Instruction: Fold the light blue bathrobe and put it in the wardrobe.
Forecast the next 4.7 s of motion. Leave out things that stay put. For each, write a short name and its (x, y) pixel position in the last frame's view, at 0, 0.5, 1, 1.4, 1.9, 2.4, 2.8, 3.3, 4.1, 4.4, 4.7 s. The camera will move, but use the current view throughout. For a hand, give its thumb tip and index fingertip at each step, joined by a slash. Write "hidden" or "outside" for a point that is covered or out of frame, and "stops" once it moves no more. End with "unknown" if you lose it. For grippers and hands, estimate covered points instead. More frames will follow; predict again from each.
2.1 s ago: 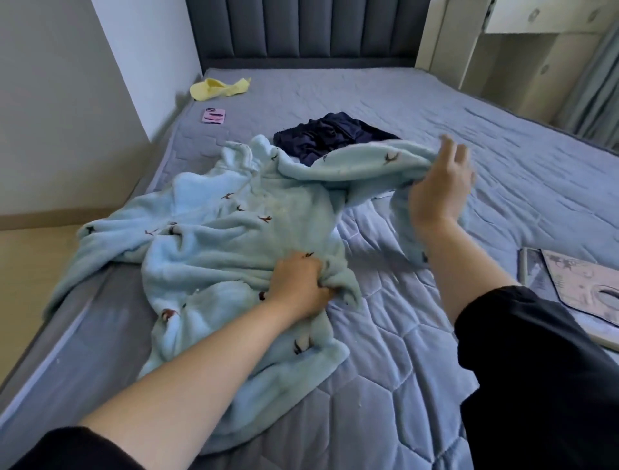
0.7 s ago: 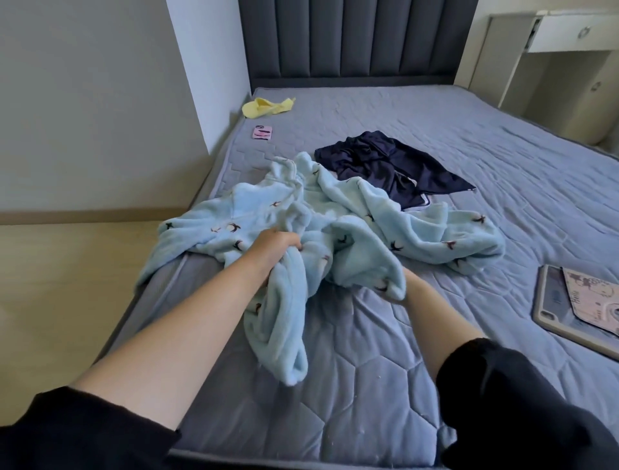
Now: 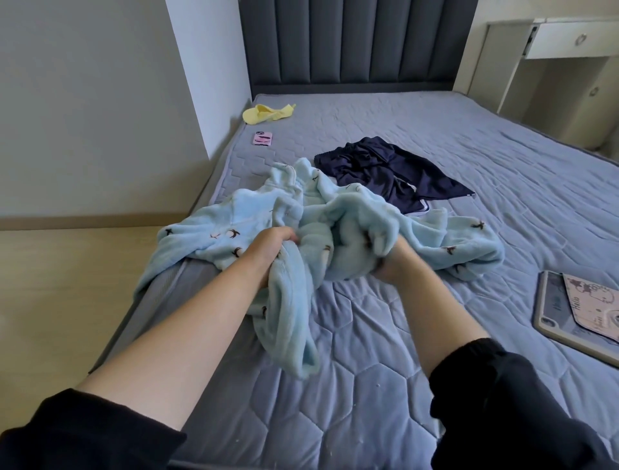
light blue fleece bathrobe: (314, 233) (318, 245) (316, 258) (322, 264) (315, 254) (307, 260) (297, 272) (305, 277) (303, 279) (306, 279) (310, 287)
left hand: (297, 243)/(296, 249) (289, 228)/(286, 223) (290, 200)/(298, 215) (318, 275)/(311, 294) (291, 293)/(302, 294) (204, 342)/(189, 349) (185, 354)/(185, 365) (287, 287)/(291, 258) (347, 317)/(335, 270) (345, 340)/(355, 342) (317, 365)/(348, 377)

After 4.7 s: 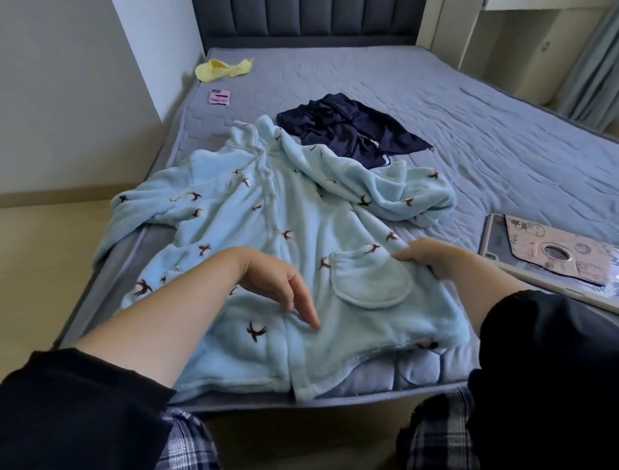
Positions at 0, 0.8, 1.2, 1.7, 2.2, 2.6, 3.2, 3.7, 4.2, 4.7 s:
light blue fleece bathrobe: (279, 244) (281, 241) (281, 241) (281, 241) (266, 231) (273, 232) (262, 228) (277, 239) (274, 241) (275, 244)
left hand: (287, 309)/(316, 318) (322, 280)/(325, 255) (298, 233)/(293, 212) (188, 225)/(185, 221) (97, 215)/(114, 216) (107, 216)/(114, 223) (114, 174)/(97, 150) (224, 229)/(224, 236) (199, 196)/(213, 203) (194, 201)/(201, 196)
right hand: (385, 260)/(398, 257) (388, 240)/(391, 222) (338, 232)/(339, 214) (303, 221)/(308, 206) (216, 258)/(218, 238) (221, 259)/(221, 238) (226, 253)/(221, 244) (338, 194)/(330, 187) (318, 194)/(315, 179) (371, 188)/(348, 192)

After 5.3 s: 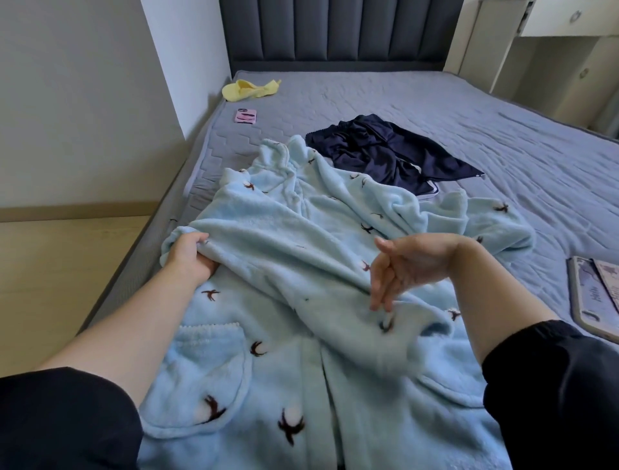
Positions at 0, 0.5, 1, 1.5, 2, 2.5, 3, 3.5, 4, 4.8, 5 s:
left hand: (212, 235)/(220, 227) (219, 256)/(233, 251) (355, 334)/(369, 285) (406, 316)/(391, 327) (403, 268)/(388, 237) (306, 220)/(318, 218) (298, 221)/(303, 229) (294, 234)/(299, 274) (307, 260)/(305, 242) (318, 252)/(313, 251) (333, 264)/(327, 272)
right hand: (365, 245)/(370, 293) (360, 252)/(373, 262) (391, 286)/(409, 288) (409, 287)/(423, 287) (488, 247)/(469, 244) (428, 160)/(416, 152) (388, 226)/(410, 228) (352, 214)/(351, 230) (366, 236)/(363, 235) (373, 220)/(372, 232) (368, 233)/(366, 229)

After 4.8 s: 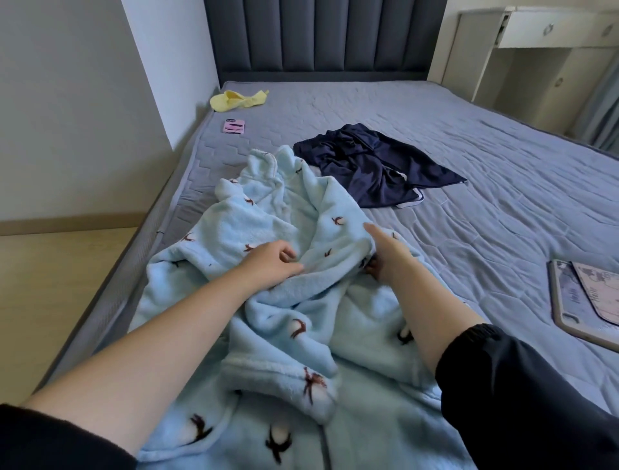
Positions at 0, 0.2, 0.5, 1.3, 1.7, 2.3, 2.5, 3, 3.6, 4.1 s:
light blue fleece bathrobe: (295, 296) (296, 296) (299, 298) (298, 303) (297, 303) (295, 304) (294, 303) (295, 309) (294, 306) (298, 294)
left hand: (306, 263)/(300, 261) (321, 274)/(315, 282) (302, 303)/(297, 304) (318, 322)/(320, 299) (275, 265)/(259, 283) (262, 304)/(262, 324) (229, 297)/(259, 276) (229, 345)/(245, 336) (219, 319)/(188, 324) (306, 235)/(296, 220)
right hand: (360, 229)/(359, 241) (356, 241)/(354, 238) (355, 221)/(359, 250) (361, 239)/(353, 235) (363, 243)/(362, 251) (342, 258)/(340, 254) (355, 248)/(357, 242) (314, 256)/(328, 241) (248, 298)/(244, 273) (357, 239)/(365, 235)

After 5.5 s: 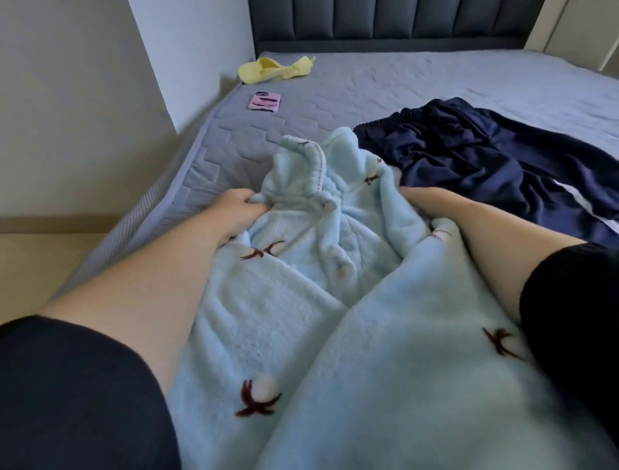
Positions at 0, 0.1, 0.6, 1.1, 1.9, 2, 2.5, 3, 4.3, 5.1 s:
light blue fleece bathrobe: (339, 359) (341, 366) outside outside (348, 456) (351, 449) outside outside outside outside
left hand: (275, 206)/(268, 214) (262, 200)/(257, 200) (193, 288)/(222, 297) (350, 315)/(331, 285) (237, 317)/(241, 278) (238, 293)/(230, 265) (96, 91)/outside unknown
right hand: (389, 192)/(392, 206) (390, 195)/(387, 203) (493, 246)/(468, 238) (418, 292)/(401, 252) (439, 291)/(416, 272) (436, 269)/(425, 257) outside unknown

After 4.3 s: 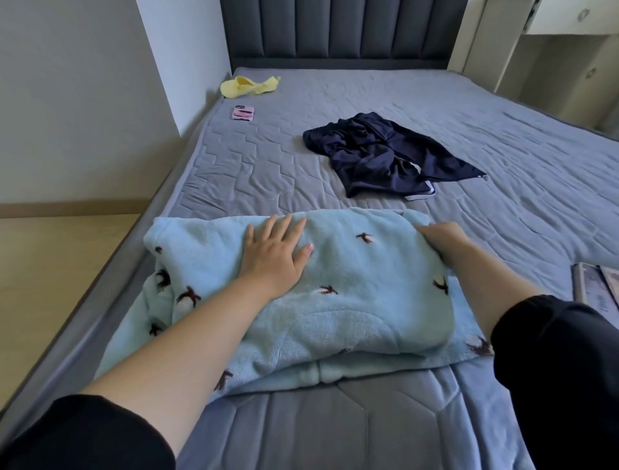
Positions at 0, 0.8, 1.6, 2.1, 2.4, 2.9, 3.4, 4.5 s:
light blue fleece bathrobe: (309, 296) (315, 294) (313, 292) (312, 294) (308, 293) (287, 290) (304, 289) (319, 284)
left hand: (307, 243)/(301, 215) (224, 253)/(218, 232) (171, 271)/(171, 276) (154, 292)/(146, 318) (153, 253)/(151, 265) (155, 249)/(146, 253) (140, 228)/(163, 256) (214, 226)/(207, 235)
right hand: (414, 227)/(425, 233) (314, 214)/(329, 200) (267, 236)/(269, 222) (271, 239)/(272, 225) (244, 240)/(247, 221) (149, 379)/(147, 382) (207, 283)/(214, 257) (295, 227)/(287, 225)

